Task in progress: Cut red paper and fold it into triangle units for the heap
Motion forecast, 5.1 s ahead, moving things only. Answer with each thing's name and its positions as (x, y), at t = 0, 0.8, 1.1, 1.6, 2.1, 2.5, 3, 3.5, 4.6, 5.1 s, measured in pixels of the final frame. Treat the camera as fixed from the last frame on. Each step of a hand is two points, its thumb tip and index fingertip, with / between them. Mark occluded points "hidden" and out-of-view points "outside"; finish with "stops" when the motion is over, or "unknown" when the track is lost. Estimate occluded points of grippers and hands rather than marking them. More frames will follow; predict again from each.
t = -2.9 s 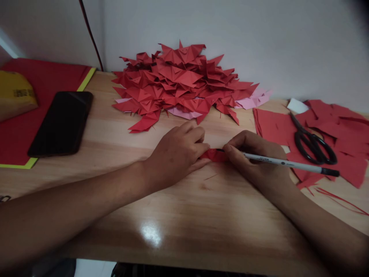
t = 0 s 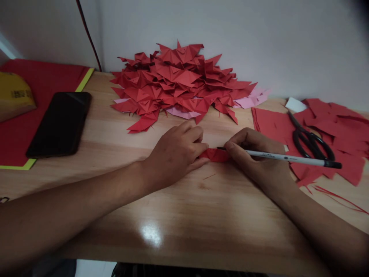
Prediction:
white pen with black cap: (280, 157) (273, 160) (274, 160) (274, 160) (270, 159) (267, 160) stops
right hand: (227, 144)/(232, 151) (223, 148)/(230, 156) (224, 148)/(231, 157) (223, 148)/(231, 156) (221, 148)/(227, 155) stops

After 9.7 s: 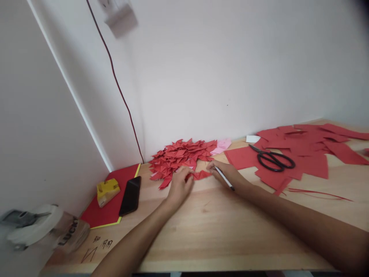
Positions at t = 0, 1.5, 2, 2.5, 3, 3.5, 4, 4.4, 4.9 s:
white pen with black cap: (223, 176) (221, 164) stops
red paper square: (241, 158) (241, 158) (241, 158) (234, 155) (224, 150) (206, 194) (206, 191) (207, 192) (202, 192)
left hand: (191, 176)/(196, 173) (202, 184)/(207, 185) (201, 185)/(207, 185) (201, 185)/(206, 184) (202, 182)/(203, 174) (200, 179)/(198, 179) (201, 179)/(196, 184) (198, 179)/(193, 187) (197, 177)/(192, 185)
right hand: (212, 170)/(210, 172) (234, 155)/(235, 152) (234, 161)/(236, 156) unknown

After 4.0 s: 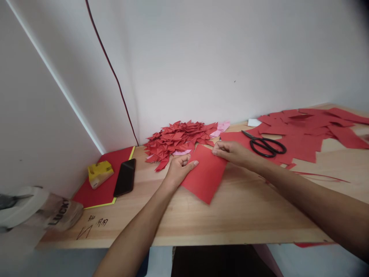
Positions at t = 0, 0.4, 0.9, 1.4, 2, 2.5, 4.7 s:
red paper square: (204, 173) (206, 174) (200, 174) (190, 154) (190, 149) (188, 153) (184, 170)
left hand: (200, 162)/(193, 167) (197, 161)/(190, 170) (196, 160)/(189, 168) (186, 154)/(183, 155) (188, 157)/(184, 155) (183, 154)/(182, 152) unknown
right hand: (211, 151)/(219, 156) (217, 138)/(224, 153) (208, 157)/(226, 159) (218, 141)/(217, 141) (206, 162)/(200, 162) (208, 161)/(207, 165) (208, 164)/(215, 172)

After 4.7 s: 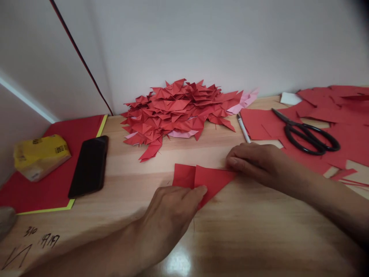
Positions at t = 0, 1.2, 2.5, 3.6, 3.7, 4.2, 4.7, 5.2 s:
right hand: (230, 161)/(233, 170) (230, 170)/(239, 175) (226, 223)/(207, 204) (241, 200)/(229, 187) (240, 198)/(226, 184) (235, 196)/(226, 183) (238, 204)/(230, 187) (242, 191)/(244, 193)

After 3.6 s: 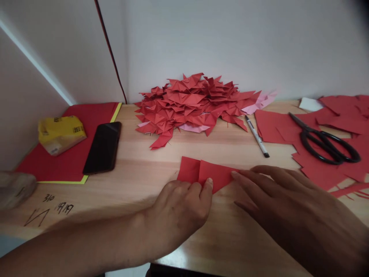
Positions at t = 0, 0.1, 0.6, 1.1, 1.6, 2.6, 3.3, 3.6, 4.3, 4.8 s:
red paper square: (205, 174) (205, 174) (205, 171) (204, 174) (203, 177) (198, 187) (205, 187) (207, 192) (210, 213) (218, 223)
left hand: (194, 195)/(209, 185) (194, 194)/(209, 185) (211, 195)/(223, 184) (209, 203)/(214, 195) (206, 218)/(208, 207) (209, 259)/(204, 222) (204, 252)/(201, 219) outside/(229, 222) outside/(231, 246) (217, 275)/(212, 230)
right hand: (249, 195)/(236, 183) (248, 192)/(233, 180) (241, 191)/(233, 179) (244, 199)/(236, 183) (249, 188)/(250, 191) (216, 200)/(209, 168) (250, 223)/(248, 181) (263, 243)/(257, 195) (238, 263)/(225, 213) outside/(227, 229)

